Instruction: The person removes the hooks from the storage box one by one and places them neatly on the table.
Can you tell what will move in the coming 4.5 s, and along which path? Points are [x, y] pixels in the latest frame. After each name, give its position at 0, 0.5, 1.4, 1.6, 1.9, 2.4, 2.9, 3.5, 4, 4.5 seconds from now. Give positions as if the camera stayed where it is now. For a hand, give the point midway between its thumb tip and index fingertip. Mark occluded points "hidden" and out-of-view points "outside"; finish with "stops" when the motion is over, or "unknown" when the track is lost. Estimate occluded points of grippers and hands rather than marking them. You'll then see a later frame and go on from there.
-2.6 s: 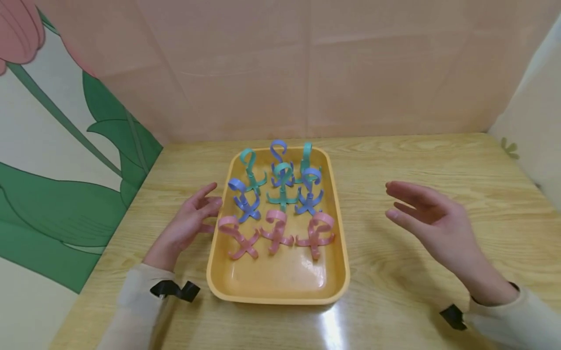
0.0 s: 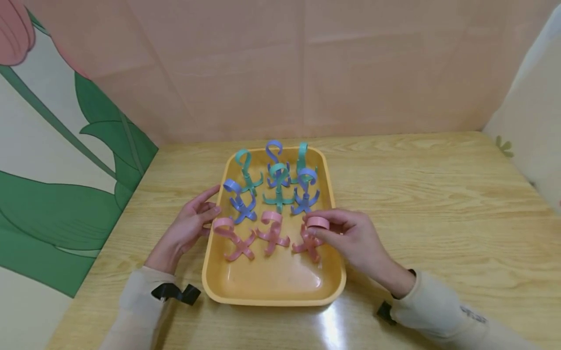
pink plastic hook: [311, 239] [312, 238] [349, 193] [354, 188] [358, 181] [360, 169] [356, 165] stops
right hand: [320, 226] [322, 224] [364, 175] [369, 168] [372, 160] [372, 148] [368, 143] [365, 145] [367, 141] [355, 140]

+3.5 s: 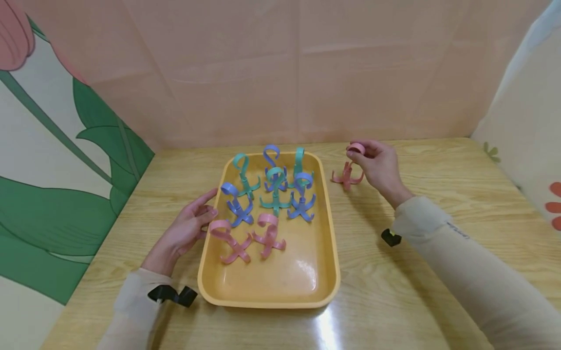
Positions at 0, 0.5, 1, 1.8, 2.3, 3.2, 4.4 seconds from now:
right hand: [360, 149] [362, 146] [350, 145] [311, 173] [304, 180] [306, 185] [308, 181]

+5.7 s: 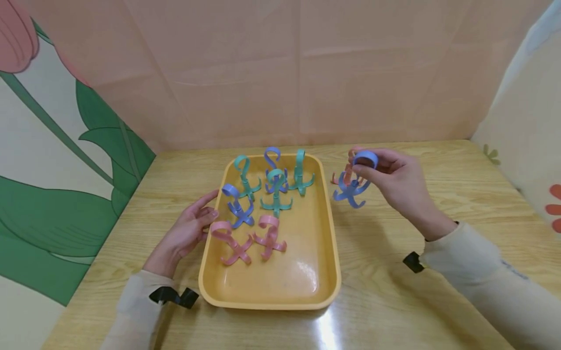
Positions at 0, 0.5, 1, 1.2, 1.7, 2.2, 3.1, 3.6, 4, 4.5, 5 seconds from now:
blue plastic hook: [354, 182] [385, 179] [390, 175] [388, 173] [385, 170] stops
right hand: [366, 163] [398, 158] [402, 155] [401, 152] [398, 150] [395, 150] [381, 133] [343, 147] [323, 154] [309, 158] [308, 155]

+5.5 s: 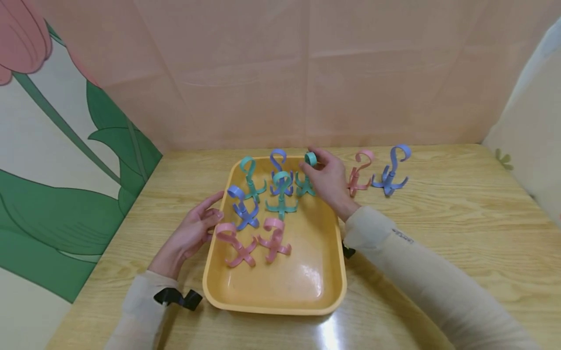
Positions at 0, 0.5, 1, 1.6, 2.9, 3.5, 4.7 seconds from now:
green plastic hook: [307, 177] [308, 178] [308, 177] [308, 178] [324, 166] [359, 173] [433, 172]
right hand: [314, 154] [312, 155] [312, 158] [314, 161] [333, 146] [372, 155] [454, 152]

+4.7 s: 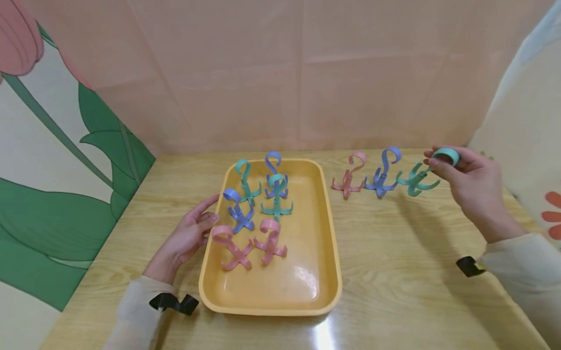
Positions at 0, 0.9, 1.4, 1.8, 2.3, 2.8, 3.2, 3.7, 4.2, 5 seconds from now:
right hand: [442, 155] [441, 153] [431, 154] [430, 155] [427, 156] [431, 151] [444, 140] [419, 152] [371, 179] [308, 209]

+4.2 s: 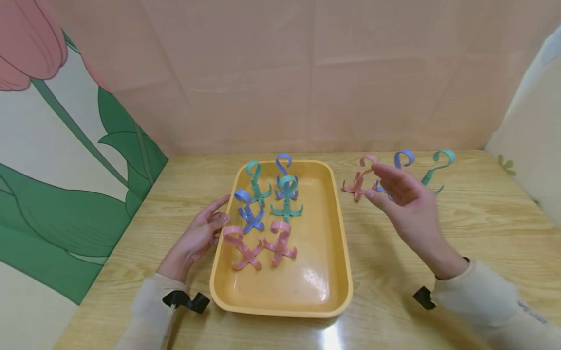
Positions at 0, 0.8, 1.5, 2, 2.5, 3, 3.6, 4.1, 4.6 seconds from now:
pink plastic hook: [281, 244] [281, 244] [281, 244] [280, 245] [281, 246] [286, 246] [304, 235] [331, 218] [373, 207]
right hand: [383, 181] [319, 210] [288, 220] [283, 233] [285, 236] [290, 235] [314, 221] [346, 202] [391, 190]

